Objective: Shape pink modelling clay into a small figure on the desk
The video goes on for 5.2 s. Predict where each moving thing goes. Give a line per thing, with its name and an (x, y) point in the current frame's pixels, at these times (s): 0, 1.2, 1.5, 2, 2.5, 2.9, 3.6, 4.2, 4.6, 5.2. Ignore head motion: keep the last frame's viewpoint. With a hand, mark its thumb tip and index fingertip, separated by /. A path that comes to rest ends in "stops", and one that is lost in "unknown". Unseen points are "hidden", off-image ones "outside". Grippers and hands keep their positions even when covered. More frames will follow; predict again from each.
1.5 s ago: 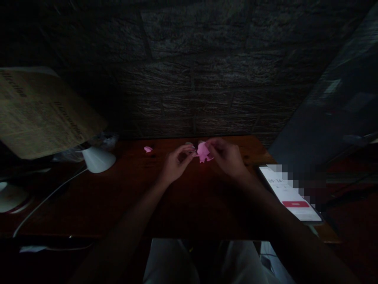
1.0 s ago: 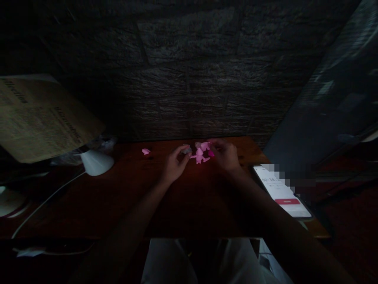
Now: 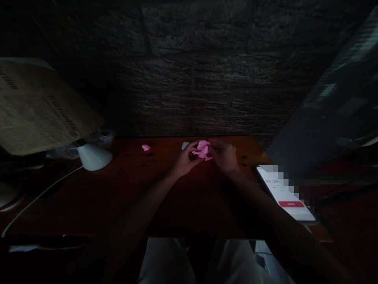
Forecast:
left hand: (202, 159)/(200, 143) (202, 162)/(201, 155) (201, 165)/(200, 158) (202, 165)/(204, 157) (196, 154)/(196, 146) (192, 149)/(193, 149) (194, 152)/(194, 154) (192, 152)/(192, 155) (193, 153)/(192, 158) (192, 152)/(192, 154)
right hand: (209, 146)/(206, 143) (211, 143)/(208, 141) (210, 143)/(208, 142) (209, 143)/(207, 143) (207, 144)/(207, 142) (202, 149)/(200, 146) (201, 151)/(198, 153) (202, 150)/(198, 153) (201, 150)/(197, 150) (201, 152)/(198, 154)

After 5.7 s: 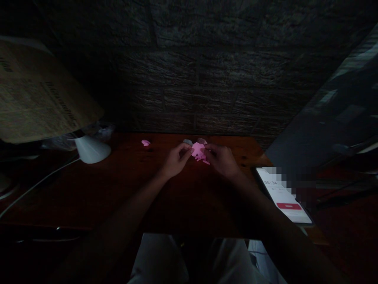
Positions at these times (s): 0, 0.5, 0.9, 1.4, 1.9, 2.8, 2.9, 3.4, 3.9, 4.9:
pink modelling clay figure: (199, 151) (198, 149) (198, 151) (199, 151) (198, 153) (199, 151) (199, 152) (198, 153) (206, 147) (209, 144)
left hand: (194, 149)/(193, 152) (194, 150)/(192, 156) (195, 152)/(193, 156) (194, 152)/(194, 153) (194, 152)/(194, 151) (195, 152)/(194, 154) (195, 152)/(194, 156) (195, 151)/(195, 152) (203, 155)/(200, 147) (205, 157)/(203, 143)
right hand: (203, 150)/(199, 152) (199, 153)/(198, 157) (202, 154)/(199, 157) (203, 155)/(200, 158) (202, 153)/(199, 157) (204, 150)/(201, 154) (204, 151)/(201, 154) (202, 152)/(198, 154) (210, 144)/(206, 144) (212, 143)/(209, 143)

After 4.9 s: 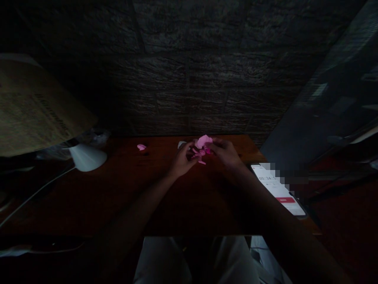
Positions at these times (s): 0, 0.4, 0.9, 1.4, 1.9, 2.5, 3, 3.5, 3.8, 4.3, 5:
pink modelling clay figure: (203, 146) (204, 144) (194, 144) (193, 144) (193, 144) (193, 145) (193, 144) (189, 145) stops
left hand: (200, 159)/(197, 145) (194, 152)/(188, 141) (188, 149)/(186, 142) (189, 149)/(187, 144) (190, 149)/(187, 145) (190, 150)/(188, 145) (191, 151)/(189, 147) (187, 148)/(185, 145) stops
right hand: (204, 145)/(202, 145) (206, 143)/(205, 144) (203, 146)/(204, 145) (199, 146)/(198, 146) (199, 147)/(197, 145) (201, 145)/(199, 145) (200, 147)/(196, 145) (195, 150)/(190, 147) (197, 149)/(192, 146) stops

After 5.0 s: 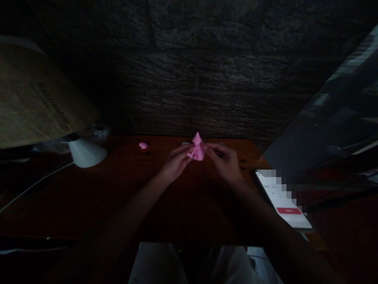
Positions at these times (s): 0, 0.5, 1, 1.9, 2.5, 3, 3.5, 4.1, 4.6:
left hand: (194, 151)/(193, 147) (190, 143)/(192, 146) (191, 147)/(190, 145) (189, 146)/(190, 146) (194, 149)/(195, 147) stops
right hand: (204, 149)/(202, 146) (200, 153)/(199, 150) (204, 148)/(202, 149) (204, 149)/(206, 143) (203, 150)/(203, 146) (204, 149)/(203, 145) (205, 149)/(212, 143) (203, 151)/(207, 143) (201, 152)/(204, 145)

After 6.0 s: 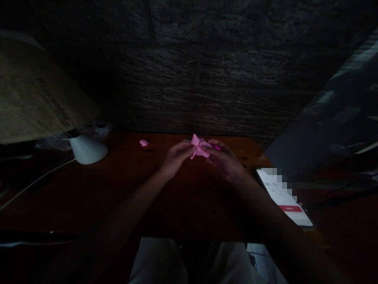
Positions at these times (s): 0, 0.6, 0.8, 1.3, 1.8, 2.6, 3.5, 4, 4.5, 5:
left hand: (196, 151)/(196, 148) (196, 152)/(197, 146) (197, 151)/(197, 146) (197, 152)/(196, 146) (196, 151)/(197, 146) (197, 151)/(197, 147) (197, 150)/(197, 148) (198, 151)/(198, 147) (199, 152)/(199, 148) (189, 146)/(186, 145)
right hand: (203, 148)/(209, 143) (200, 149)/(202, 147) (201, 149)/(200, 148) (202, 149)/(199, 147) (201, 151)/(200, 146) (200, 151)/(200, 148) (199, 152)/(199, 145) (200, 151)/(199, 145) (203, 148)/(199, 147) (209, 142)/(205, 144)

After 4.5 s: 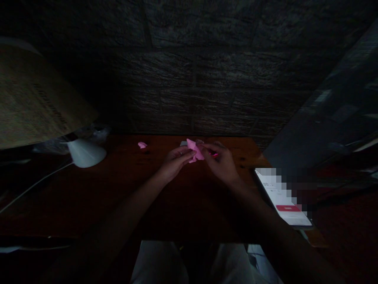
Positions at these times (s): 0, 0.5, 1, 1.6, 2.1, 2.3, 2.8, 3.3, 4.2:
left hand: (197, 152)/(197, 148) (187, 146)/(184, 145) (192, 150)/(190, 147) (195, 152)/(194, 146) (195, 154)/(192, 145) (195, 154)/(192, 145) (194, 150)/(192, 145) (191, 149)/(190, 144) (192, 150)/(193, 148)
right hand: (201, 148)/(197, 147) (207, 142)/(203, 144) (206, 143)/(203, 142) (200, 146)/(197, 144) (198, 150)/(197, 147) (198, 149)/(197, 149) (201, 144)/(199, 143) (202, 143)/(199, 149) (202, 145)/(200, 145)

